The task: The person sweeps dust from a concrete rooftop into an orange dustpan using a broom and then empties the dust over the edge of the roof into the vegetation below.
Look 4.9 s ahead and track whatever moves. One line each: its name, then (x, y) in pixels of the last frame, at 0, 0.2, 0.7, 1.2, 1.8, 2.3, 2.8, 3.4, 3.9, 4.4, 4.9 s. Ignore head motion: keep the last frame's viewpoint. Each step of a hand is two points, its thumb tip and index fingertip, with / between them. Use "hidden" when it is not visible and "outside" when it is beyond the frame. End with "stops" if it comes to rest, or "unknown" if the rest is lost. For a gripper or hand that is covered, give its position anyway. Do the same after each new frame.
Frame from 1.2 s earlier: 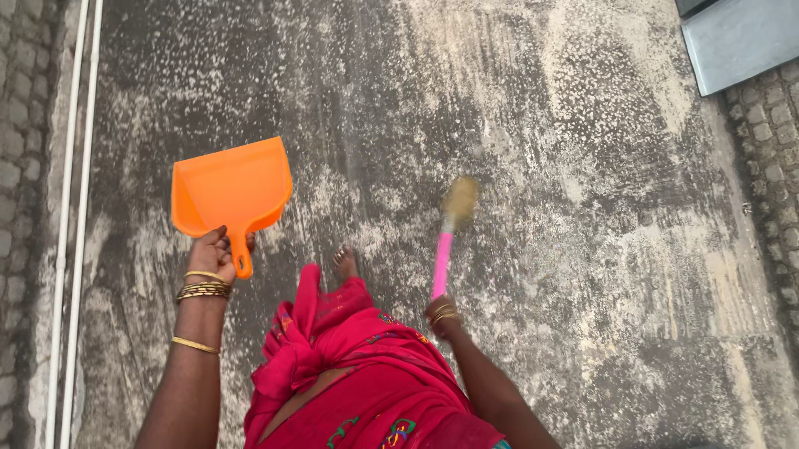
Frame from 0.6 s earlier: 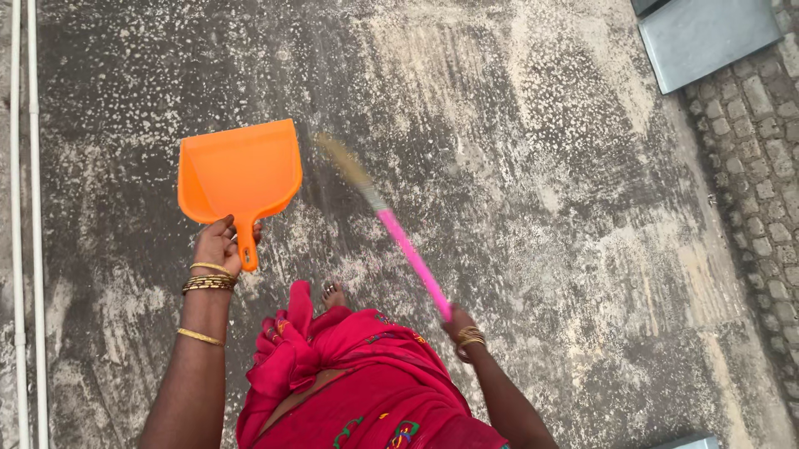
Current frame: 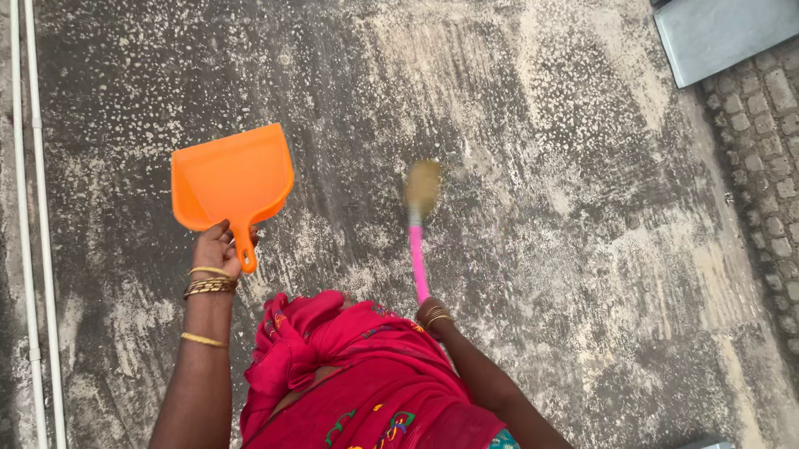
orange plastic dustpan: (233, 185) (250, 171) (250, 139) (282, 83) (310, 68) (294, 5) outside outside outside outside outside
broom with pink handle: (417, 237) (349, 242) (442, 166) (472, 146) (422, 105) (539, 97) (378, 65) (548, 26) outside outside outside
left hand: (223, 222)/(238, 219) (236, 208)/(250, 206) (244, 172)/(258, 172) (279, 119)/(290, 119) (312, 100)/(319, 100) (297, 35)/(306, 39) outside outside outside outside outside
right hand: (418, 317)/(421, 313) (403, 316)/(406, 308) (472, 247)/(483, 238) (458, 202)/(467, 202) (491, 175)/(492, 162) (502, 126)/(512, 126) (439, 117)/(440, 110) (521, 64)/(526, 62) (475, 52)/(479, 53) outside (524, 1)/(519, 2)

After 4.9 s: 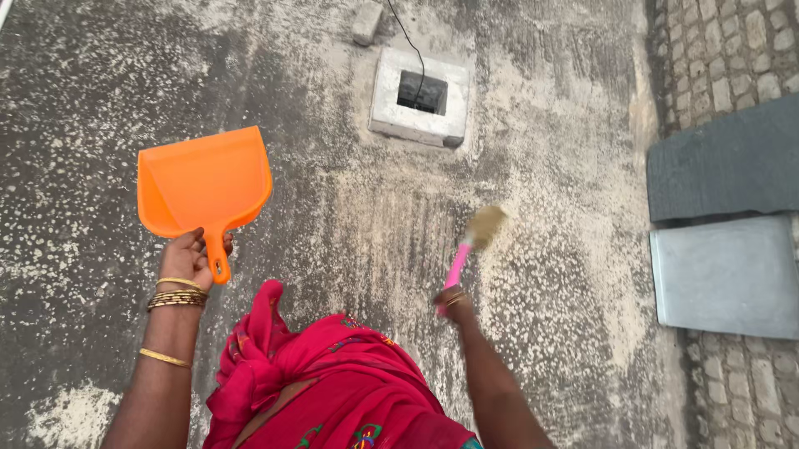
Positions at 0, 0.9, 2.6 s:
orange plastic dustpan: (205, 188) (155, 216) outside
broom with pink handle: (461, 258) (454, 233) (224, 191)
left hand: (198, 229)/(213, 227) (151, 259)/(171, 253) outside
right hand: (436, 304)/(433, 300) (445, 294)/(450, 294) (235, 256)/(237, 250)

